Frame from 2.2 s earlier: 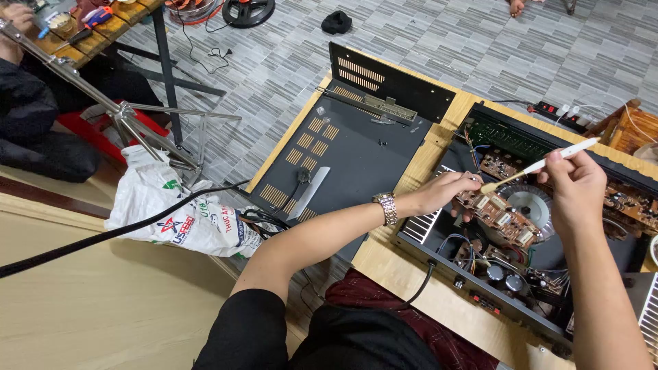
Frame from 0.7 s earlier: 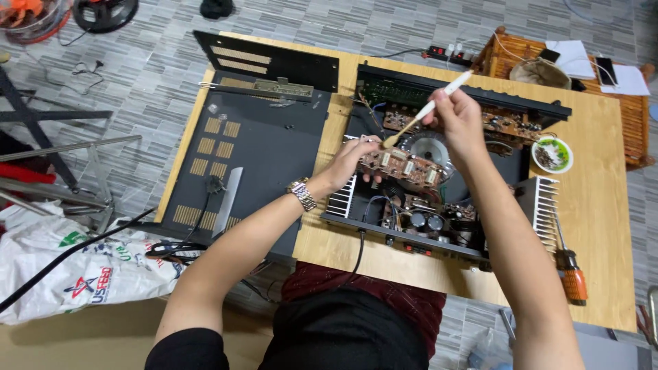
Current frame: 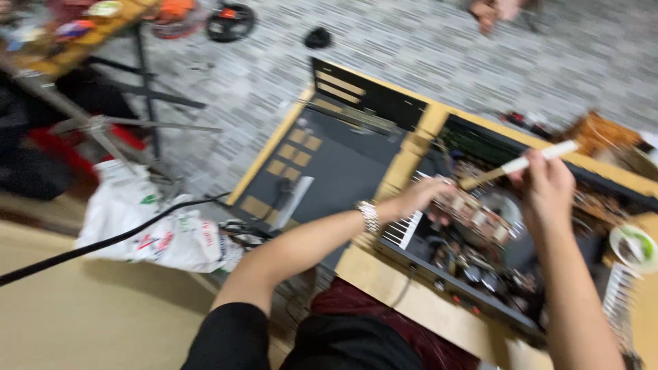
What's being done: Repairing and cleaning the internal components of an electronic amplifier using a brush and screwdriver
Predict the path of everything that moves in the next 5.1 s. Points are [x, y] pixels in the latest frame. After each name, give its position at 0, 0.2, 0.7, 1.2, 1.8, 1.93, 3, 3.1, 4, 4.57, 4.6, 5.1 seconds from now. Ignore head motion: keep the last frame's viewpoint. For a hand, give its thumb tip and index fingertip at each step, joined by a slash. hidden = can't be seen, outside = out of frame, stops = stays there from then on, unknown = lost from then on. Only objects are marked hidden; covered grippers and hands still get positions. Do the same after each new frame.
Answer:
white and yellow toothbrush: [517, 164] [526, 163] [545, 163] [512, 160] [482, 167] [482, 164] [489, 171] [489, 172] [487, 170] [499, 166] [500, 166] [515, 165]
narrow brown circuit board with white resistors: [475, 217] [472, 215] [475, 212] [478, 207] [466, 192] [466, 190] [465, 186] [465, 186] [463, 185] [470, 182] [471, 181] [475, 192]
left hand: [452, 186]/[462, 200] [453, 188]/[462, 198] [457, 185]/[460, 197] [459, 183]/[462, 195] [453, 173]/[456, 177] [452, 172]/[461, 182] [453, 177]/[455, 182] [453, 176]/[454, 182] [452, 173]/[450, 181] [461, 192]/[462, 176] [461, 191]/[462, 176] [460, 181]/[460, 179]
right hand: [532, 154]/[526, 155] [540, 151]/[533, 156] [566, 146]/[542, 155] [519, 155]/[498, 166] [454, 211]/[465, 172] [455, 206]/[466, 172] [461, 206]/[473, 175] [460, 206]/[474, 174] [459, 200]/[474, 175] [464, 196]/[485, 170] [464, 197]/[485, 170] [505, 174]/[495, 166]

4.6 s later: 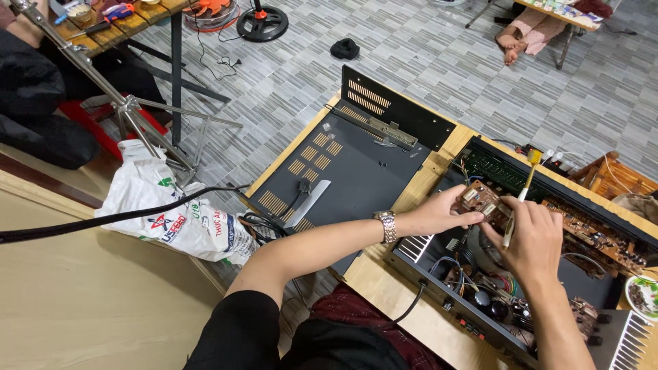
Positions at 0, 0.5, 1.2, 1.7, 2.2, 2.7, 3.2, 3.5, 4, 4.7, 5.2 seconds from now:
white and yellow toothbrush: [521, 197] [539, 199] [569, 212] [567, 211] [567, 211] [551, 211] [545, 207] [558, 210] [560, 209] [536, 206] [545, 211]
narrow brown circuit board with white resistors: [490, 209] [494, 220] [491, 226] [489, 227] [486, 228] [485, 229] [486, 228] [486, 230] [483, 227] [486, 231] [489, 232]
left hand: [481, 217]/[482, 202] [479, 208]/[479, 205] [482, 207]/[486, 202] [477, 205]/[482, 201] [474, 203]/[479, 199] [476, 203]/[480, 200] [475, 203]/[480, 200] [476, 203]/[481, 201] [472, 202]/[477, 198] [475, 205]/[479, 200] [479, 206]/[483, 203]
right hand: [481, 223]/[506, 199] [528, 206]/[518, 197] [561, 203]/[551, 204] [572, 200]/[550, 206] [578, 201]/[554, 205] [554, 201]/[533, 204] [550, 199]/[530, 202] [567, 202]/[545, 203] [570, 201]/[549, 202] [542, 199]/[525, 199] [554, 203]/[532, 205]

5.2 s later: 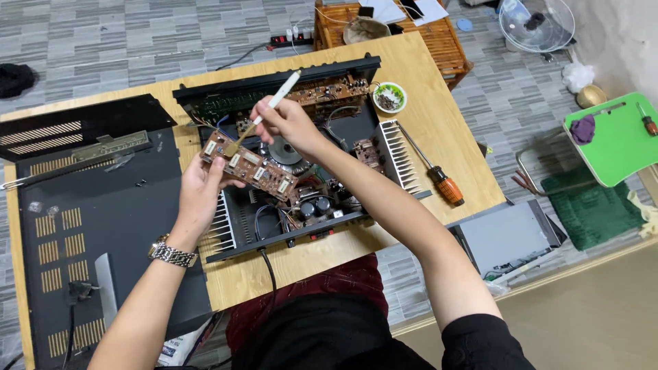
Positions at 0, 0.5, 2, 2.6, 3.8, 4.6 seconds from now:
white and yellow toothbrush: [263, 113] [265, 111] [251, 143] [264, 137] [256, 137] [262, 131]
left hand: [218, 157]/[223, 149] [216, 157]/[222, 151] [213, 156]/[219, 150] [221, 156]/[227, 145] [229, 164]/[229, 154] [236, 168]/[228, 147]
right hand: [260, 102]/[252, 116] [262, 100]/[255, 116] [238, 149]/[237, 146] [242, 137]/[241, 137] [240, 142]/[243, 140] [246, 127]/[247, 134]

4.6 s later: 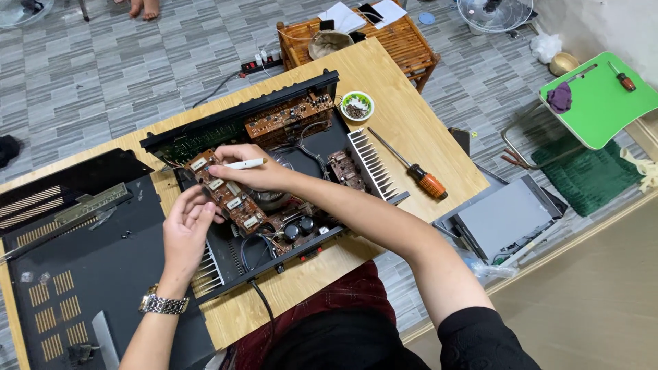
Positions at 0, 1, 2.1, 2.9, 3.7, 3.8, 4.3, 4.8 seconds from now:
white and yellow toothbrush: [228, 166] [230, 160] [218, 144] [225, 133] [232, 130] [225, 138] [215, 140] [217, 132]
narrow brown circuit board with white resistors: [227, 193] [223, 187] [210, 187] [212, 187] [213, 187] [214, 190] [209, 189] [207, 191]
left hand: [209, 206]/[200, 187] [217, 211]/[212, 195] [205, 207]/[202, 195] stops
right hand: [210, 166]/[214, 172] [213, 158]/[216, 166] [211, 140]/[207, 143] [226, 122]/[223, 125] [235, 114]/[227, 122] [223, 130]/[219, 133] [215, 131]/[211, 137] [218, 119]/[212, 128]

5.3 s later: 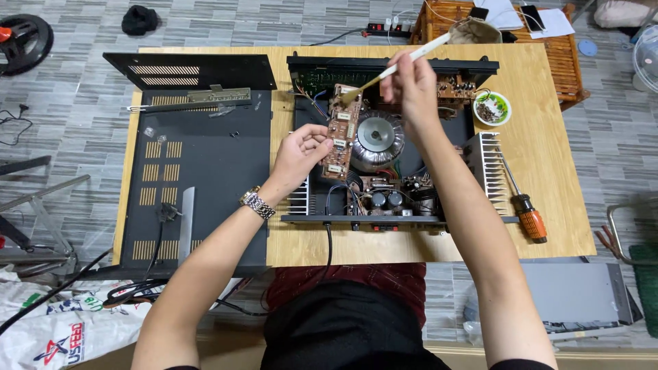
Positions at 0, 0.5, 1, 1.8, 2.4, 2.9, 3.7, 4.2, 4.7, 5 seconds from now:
white and yellow toothbrush: [396, 67] [386, 61] [423, 38] [377, 66] [391, 59] [389, 65] [401, 61] [394, 64] stops
narrow brown circuit board with white resistors: [340, 133] [342, 139] [345, 143] [344, 147] [342, 149] [345, 147] [343, 146] [348, 151] stops
left hand: [332, 143]/[330, 134] [332, 145]/[332, 137] [333, 148]/[334, 140] [334, 150]/[334, 142] [334, 150]/[333, 144] [334, 150]/[334, 144] [334, 147]/[332, 139] [341, 152]/[340, 143] stops
right hand: [401, 55]/[389, 65] [388, 46]/[378, 59] [430, 21]/[415, 35] [375, 52]/[368, 73] [395, 43]/[384, 58] [394, 48]/[383, 67] [409, 43]/[394, 60] [396, 46]/[385, 65] stops

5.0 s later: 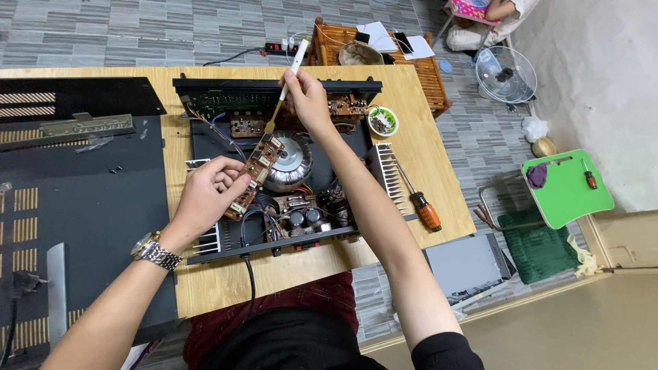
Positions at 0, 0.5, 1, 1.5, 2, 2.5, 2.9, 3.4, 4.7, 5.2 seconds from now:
white and yellow toothbrush: [287, 86] [284, 88] [286, 86] [282, 85] [284, 84] [296, 78] [265, 96] [286, 80] [275, 91] [286, 81]
right hand: [287, 70]/[279, 86] [285, 71]/[277, 88] [285, 70]/[278, 85] [281, 74]/[275, 83] [284, 74]/[280, 81] [293, 66]/[293, 89] [255, 94]/[263, 108] [276, 76]/[278, 93] [262, 85]/[264, 97] [277, 72]/[272, 87]

